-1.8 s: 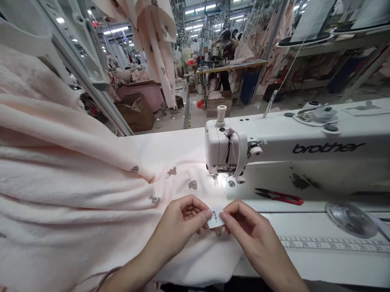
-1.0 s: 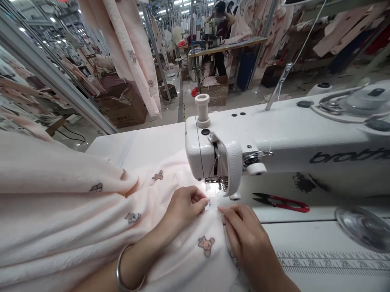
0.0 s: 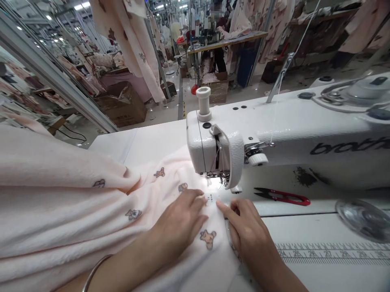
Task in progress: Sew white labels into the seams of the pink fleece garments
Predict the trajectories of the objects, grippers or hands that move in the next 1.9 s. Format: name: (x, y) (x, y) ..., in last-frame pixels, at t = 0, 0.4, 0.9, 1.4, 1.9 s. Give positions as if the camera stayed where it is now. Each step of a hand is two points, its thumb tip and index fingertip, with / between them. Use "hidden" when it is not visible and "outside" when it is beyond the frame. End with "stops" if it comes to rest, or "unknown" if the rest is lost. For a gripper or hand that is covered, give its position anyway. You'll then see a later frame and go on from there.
small white label: (212, 199) (215, 198) (214, 196) (209, 187) (209, 185)
left hand: (204, 213)/(208, 200) (210, 232)/(215, 205) (209, 231)/(214, 204) (203, 218)/(208, 194) (202, 215)/(207, 193)
right hand: (234, 214)/(218, 202) (238, 214)/(221, 202) (234, 215)/(218, 200) (232, 206)/(213, 191) (234, 207)/(212, 189)

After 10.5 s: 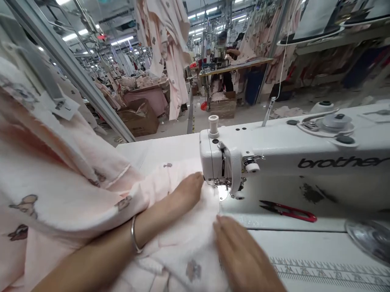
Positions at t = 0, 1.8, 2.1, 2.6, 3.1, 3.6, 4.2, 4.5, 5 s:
pink fleece garment with bear print: (107, 203) (67, 219) (67, 219) (67, 219) (117, 209) (122, 208) stops
small white label: hidden (212, 235) (211, 230) (213, 202) (217, 201) stops
left hand: (200, 182)/(205, 182) (203, 237)/(201, 240) (211, 230)/(208, 226) (212, 201)/(208, 205) (213, 197)/(211, 201) (210, 199)/(210, 203) (209, 200)/(209, 198) (215, 234)/(220, 209) (215, 234)/(220, 210)

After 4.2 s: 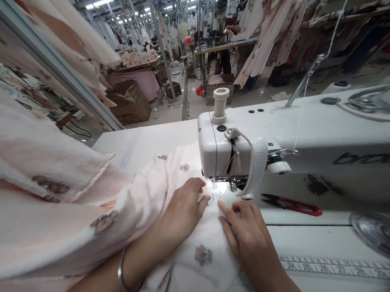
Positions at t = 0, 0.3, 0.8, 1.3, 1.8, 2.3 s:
pink fleece garment with bear print: (94, 217) (92, 217) (94, 215) (96, 210) (98, 206) (101, 201)
small white label: (215, 197) (218, 198) (218, 197) (216, 191) (212, 187) (214, 184)
left hand: (206, 197)/(206, 194) (214, 235)/(218, 207) (213, 234)/(219, 207) (211, 226)/(217, 201) (206, 219)/(214, 198) (205, 212)/(212, 196)
right hand: (225, 216)/(220, 202) (225, 217)/(219, 202) (237, 214)/(226, 196) (243, 214)/(219, 195) (242, 211)/(217, 192) (243, 211)/(217, 190)

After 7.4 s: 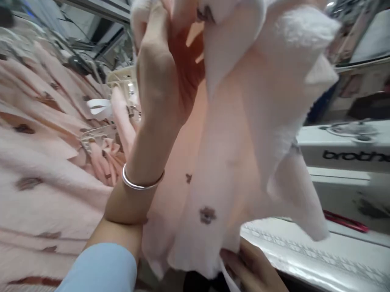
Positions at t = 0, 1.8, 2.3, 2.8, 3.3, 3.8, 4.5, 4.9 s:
pink fleece garment with bear print: (229, 146) (171, 166) (172, 162) (172, 162) (172, 162) (172, 162) (177, 164) (180, 167)
small white label: hidden hidden hidden (261, 189) (252, 192) (248, 192) (252, 189) (252, 190)

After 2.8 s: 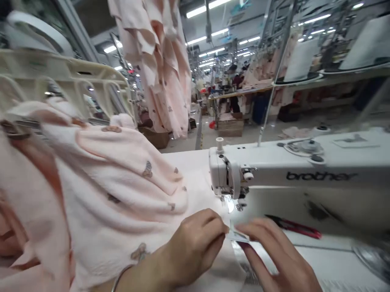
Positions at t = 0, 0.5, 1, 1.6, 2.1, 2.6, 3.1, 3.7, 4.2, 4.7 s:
pink fleece garment with bear print: (122, 203) (122, 203) (122, 203) (135, 198) (139, 201) (141, 201) (140, 201) (139, 200) (140, 199) (142, 196)
small white label: (238, 236) (227, 238) (223, 234) (226, 215) (226, 216) (226, 215) (225, 216) (226, 217) (226, 215) (224, 206)
left hand: (219, 234)/(226, 231) (226, 236)/(218, 241) (221, 227)/(215, 232) (222, 211)/(219, 216) (222, 213)/(220, 218) (221, 213)/(219, 217) (220, 213)/(219, 217) (222, 254)/(227, 223) (222, 254)/(226, 222) (217, 241)/(221, 213)
right hand: (254, 246)/(240, 233) (243, 235)/(235, 229) (234, 244)/(230, 239) (232, 235)/(237, 243) (233, 238)/(233, 221) (234, 239)/(232, 222) (233, 238)/(231, 221) (233, 238)/(231, 222) (234, 235)/(231, 217) (228, 223)/(227, 211)

